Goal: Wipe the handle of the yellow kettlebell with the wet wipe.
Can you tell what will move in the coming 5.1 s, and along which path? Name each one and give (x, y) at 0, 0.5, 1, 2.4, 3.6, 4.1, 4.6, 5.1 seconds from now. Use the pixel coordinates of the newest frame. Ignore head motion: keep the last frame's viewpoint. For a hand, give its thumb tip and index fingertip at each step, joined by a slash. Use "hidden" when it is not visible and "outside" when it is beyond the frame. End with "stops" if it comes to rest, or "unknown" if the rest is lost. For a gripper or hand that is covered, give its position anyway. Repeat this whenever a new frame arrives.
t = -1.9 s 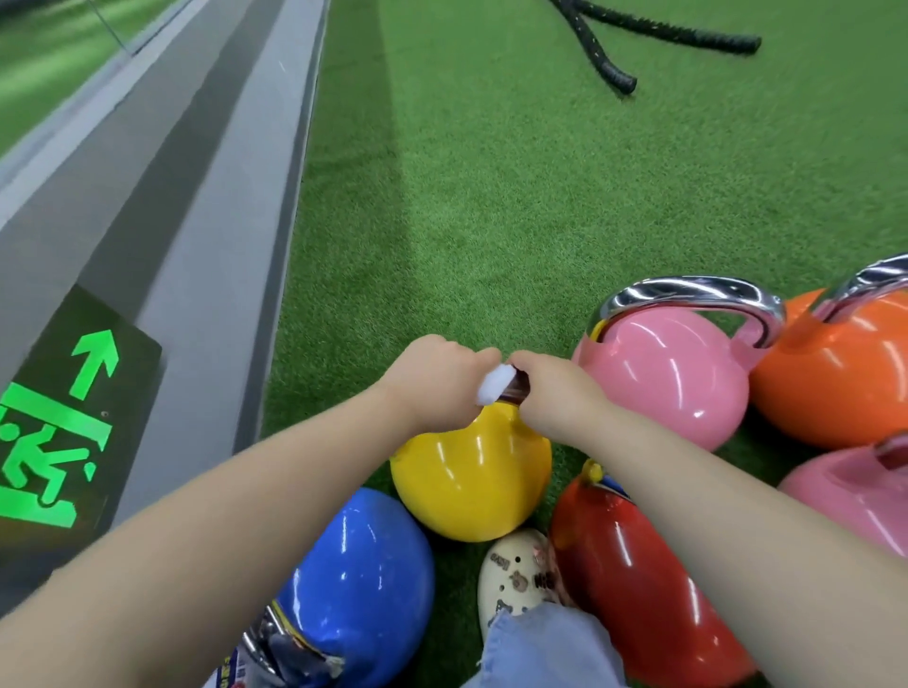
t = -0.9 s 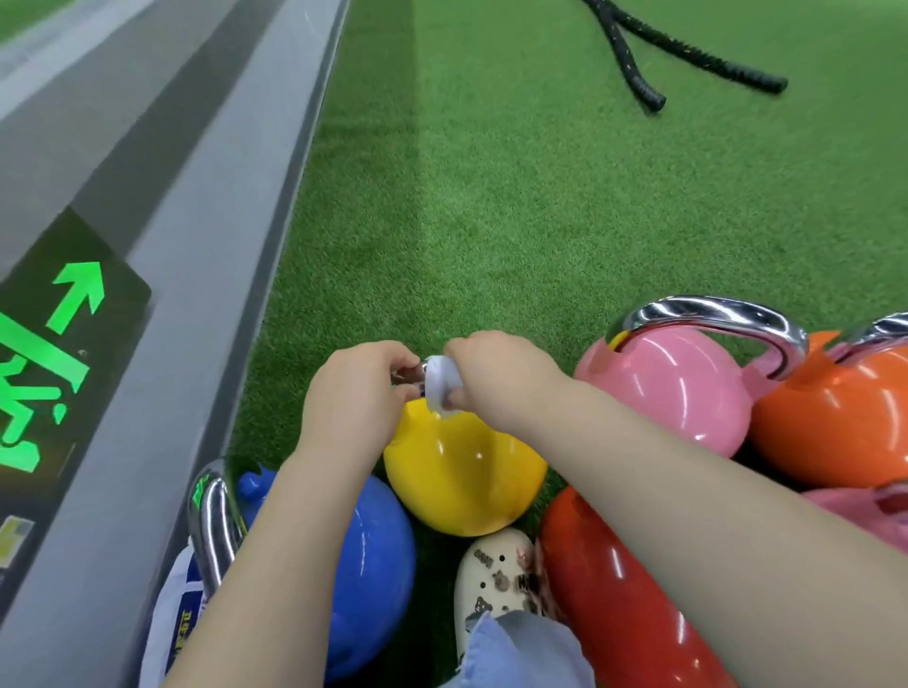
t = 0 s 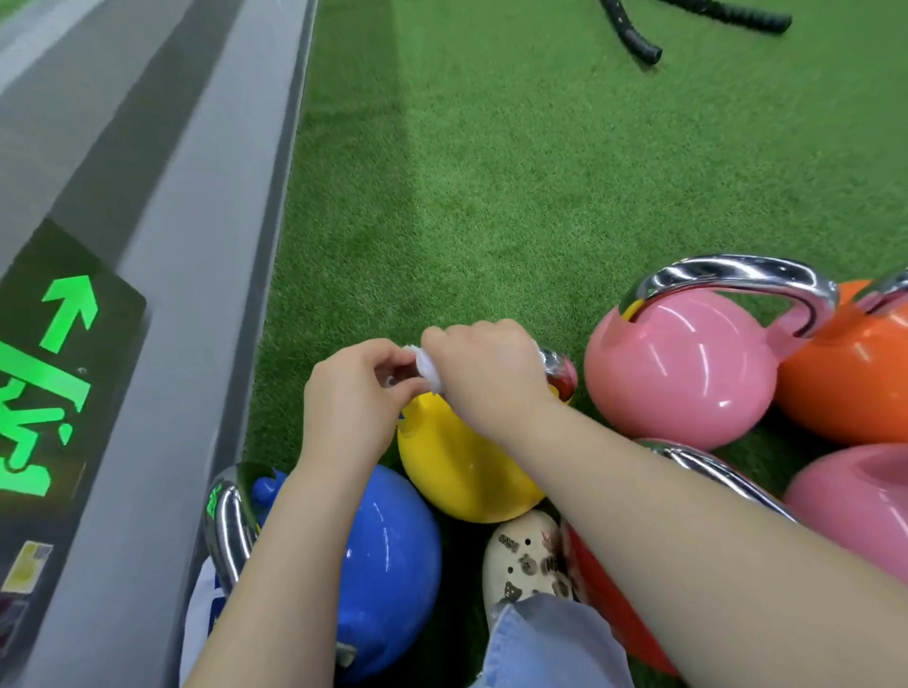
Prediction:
white wet wipe: (427, 369) (468, 363) (545, 360) (522, 355) (551, 412) (560, 398) (569, 382) (541, 413)
left hand: (426, 382)/(423, 365) (464, 442)/(473, 419) (488, 420)/(501, 398) (550, 378)/(545, 348) (522, 400)/(533, 386) (547, 484)/(543, 439) (560, 405)/(538, 391) (503, 398)/(497, 390)
right hand: (445, 361)/(445, 361) (487, 348)/(479, 341) (522, 376)/(540, 361) (537, 391)/(525, 328) (531, 429)/(555, 393) (583, 381)/(545, 387) (590, 368)/(539, 369) (585, 379)/(550, 379)

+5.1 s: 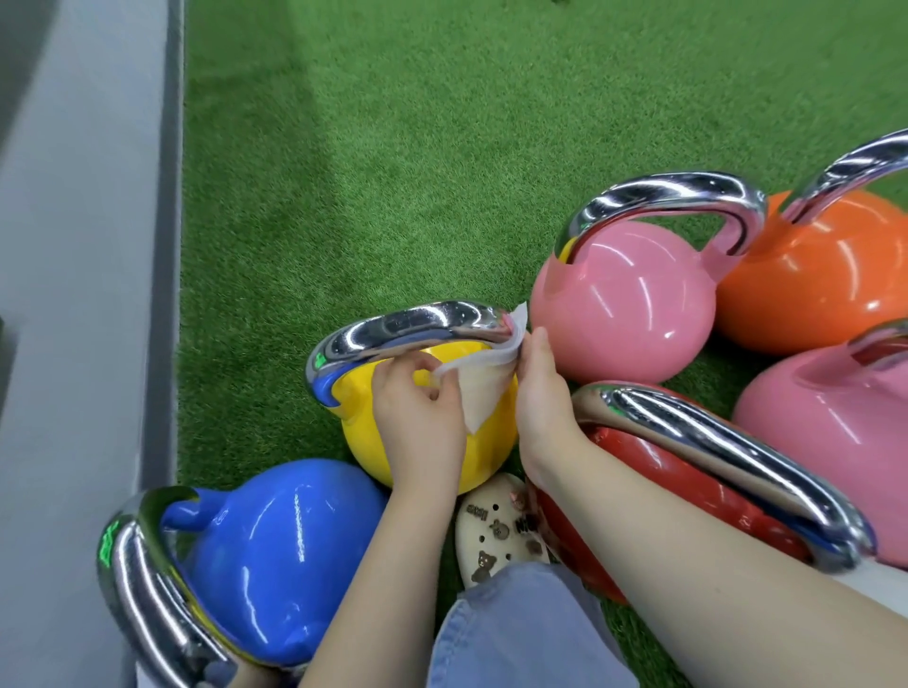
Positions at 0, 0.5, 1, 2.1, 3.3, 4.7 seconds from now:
white wet wipe: (487, 374) (505, 367) (500, 368) (489, 341) (475, 408) (471, 299)
left hand: (444, 366)/(435, 357) (503, 397)/(509, 341) (466, 370)/(482, 345) (480, 365)/(481, 313) (476, 370)/(478, 368) (518, 411)/(502, 366)
right hand: (528, 331)/(492, 337) (531, 340)/(497, 344) (537, 337)/(484, 345) (514, 242)/(466, 302) (497, 388)/(455, 340) (552, 334)/(553, 335)

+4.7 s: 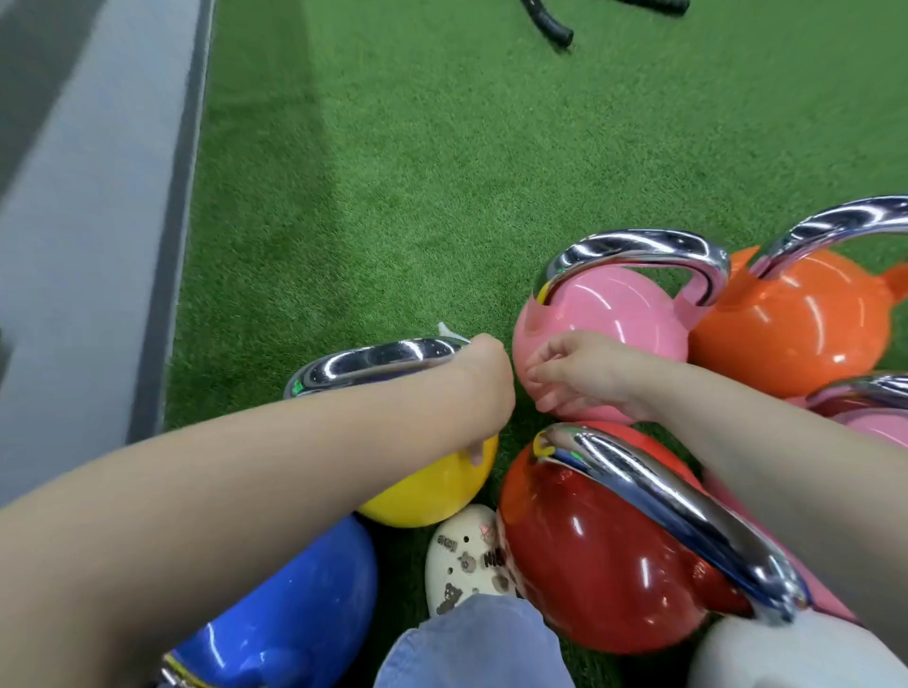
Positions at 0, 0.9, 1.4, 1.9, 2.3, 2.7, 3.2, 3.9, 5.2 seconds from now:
white wet wipe: (451, 333) (475, 405) (478, 378) (441, 359) (437, 354) (447, 367) (484, 392) (483, 406) (484, 417)
left hand: (490, 445)/(479, 400) (491, 388)/(485, 379) (453, 361)/(482, 304) (476, 450)/(458, 389) (464, 418)/(454, 351) (475, 431)/(452, 343) (484, 423)/(468, 377) (508, 451)/(451, 377) (386, 352)/(411, 321)
right hand: (525, 372)/(525, 374) (507, 382)/(509, 377) (488, 380)/(466, 338) (446, 377)/(439, 335) (432, 364)/(400, 322) (413, 323)/(440, 361) (469, 362)/(466, 385) (510, 402)/(469, 394) (483, 407)/(478, 382)

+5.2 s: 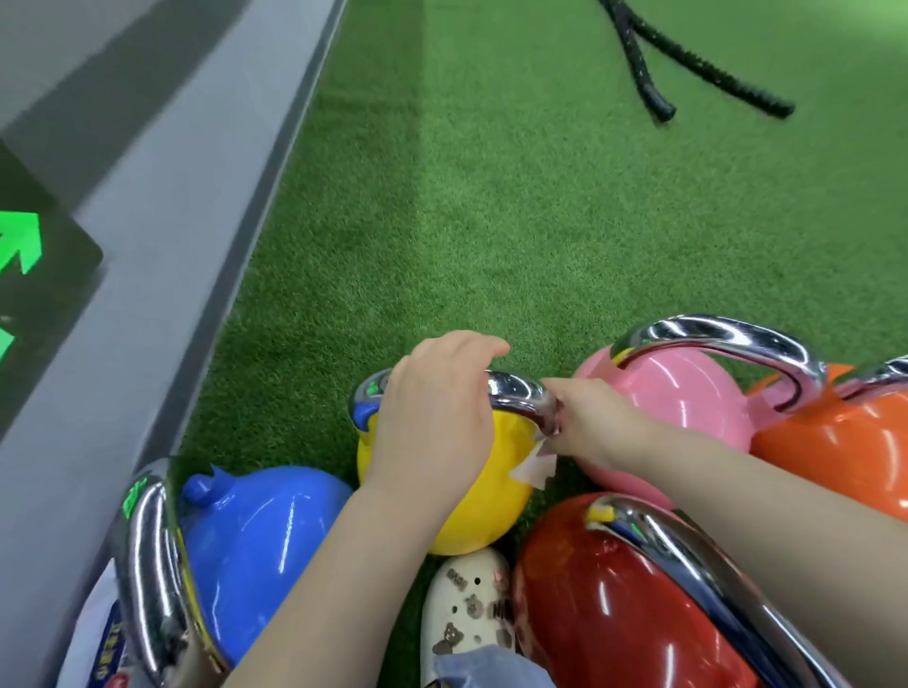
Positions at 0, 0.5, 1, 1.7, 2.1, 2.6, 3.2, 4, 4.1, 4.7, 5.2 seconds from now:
white wet wipe: (536, 464) (515, 394) (516, 393) (484, 386) (557, 412) (477, 394) (478, 394) (379, 425) (388, 433) (380, 437) (354, 415)
left hand: (475, 378)/(503, 353) (513, 459)/(547, 431) (523, 454)/(526, 384) (541, 419)/(549, 358) (546, 432)/(519, 393) (429, 414)/(450, 398) (424, 389)/(444, 396) (401, 404)/(382, 415) (392, 413)/(360, 424) (427, 455)/(375, 448) (398, 412)/(382, 417)
right hand: (536, 453)/(540, 428) (490, 415)/(487, 335) (522, 415)/(509, 370) (545, 381)/(535, 345) (581, 399)/(576, 363) (572, 410)/(545, 383) (546, 410)/(530, 401) (541, 417)/(514, 396) (538, 418)/(513, 396) (537, 417)/(512, 395) (472, 482)/(440, 418)

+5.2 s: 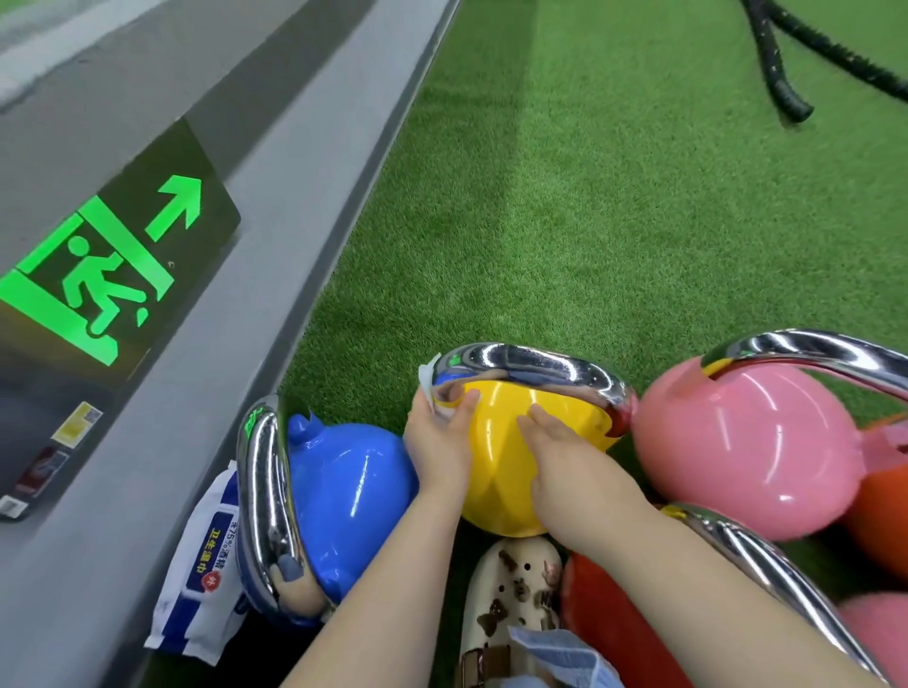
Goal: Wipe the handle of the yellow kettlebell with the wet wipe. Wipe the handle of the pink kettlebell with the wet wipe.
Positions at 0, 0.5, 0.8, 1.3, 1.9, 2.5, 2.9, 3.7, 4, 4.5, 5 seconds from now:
white wet wipe: (433, 386) (521, 348) (443, 412) (458, 416) (438, 415) (480, 352) (550, 365) (702, 433) (841, 314) (907, 313) (807, 350)
left hand: (473, 389)/(458, 391) (500, 395)/(503, 332) (472, 448)/(448, 423) (455, 423)/(442, 396) (449, 421)/(441, 421) (487, 338)/(486, 361) (540, 362)/(533, 348) (731, 433)/(686, 424) outside/(883, 322) outside (753, 290)/(755, 239)
right hand: (539, 466)/(514, 400) (558, 464)/(510, 404) (559, 459)/(510, 403) (566, 462)/(512, 405) (567, 462)/(513, 405) (568, 464)/(512, 405) (594, 471)/(553, 454) outside/(889, 526) outside outside (867, 317)/(865, 333)

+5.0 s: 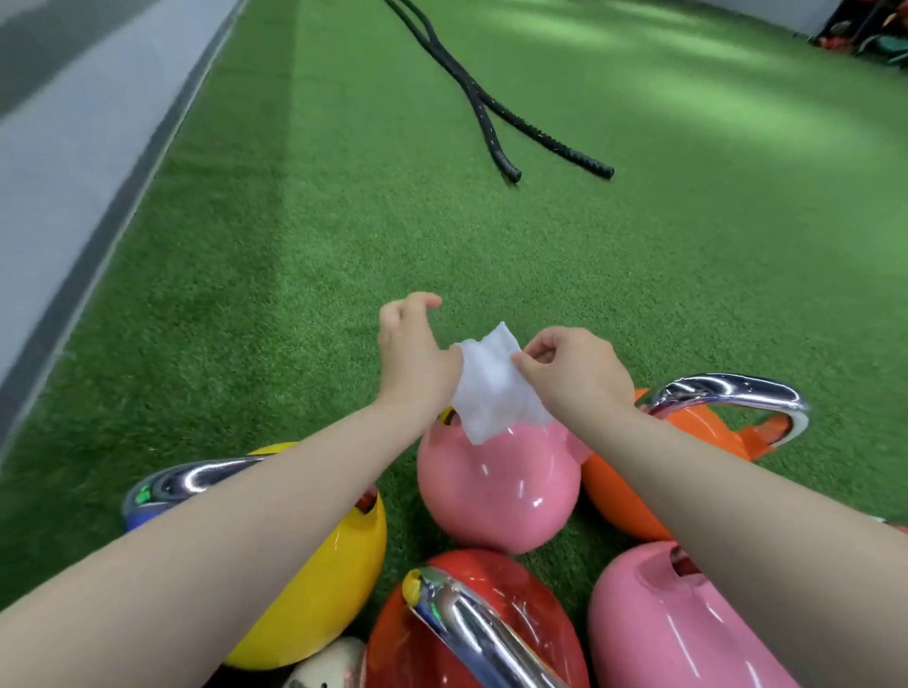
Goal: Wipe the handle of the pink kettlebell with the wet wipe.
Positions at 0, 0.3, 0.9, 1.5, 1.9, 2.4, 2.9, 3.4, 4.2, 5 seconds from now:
white wet wipe: (494, 386) (519, 391) (475, 387) (455, 432) (459, 399) (557, 392) (599, 425) (547, 394) stops
left hand: (445, 344)/(437, 300) (521, 400)/(521, 365) (477, 400)/(482, 384) (472, 415)/(453, 414) (470, 399)/(475, 397) (534, 380)/(544, 376) (591, 457)/(607, 352) (505, 422)/(514, 344) (483, 398)/(489, 375) (485, 401)/(486, 385)
right hand: (523, 351)/(525, 364) (518, 351)/(518, 363) (542, 371)/(523, 361) (537, 378)/(524, 360) (538, 381)/(524, 363) (584, 397)/(570, 352) (651, 399)/(641, 342) (550, 407)/(537, 362) (547, 393)/(558, 387) (560, 392)/(563, 391)

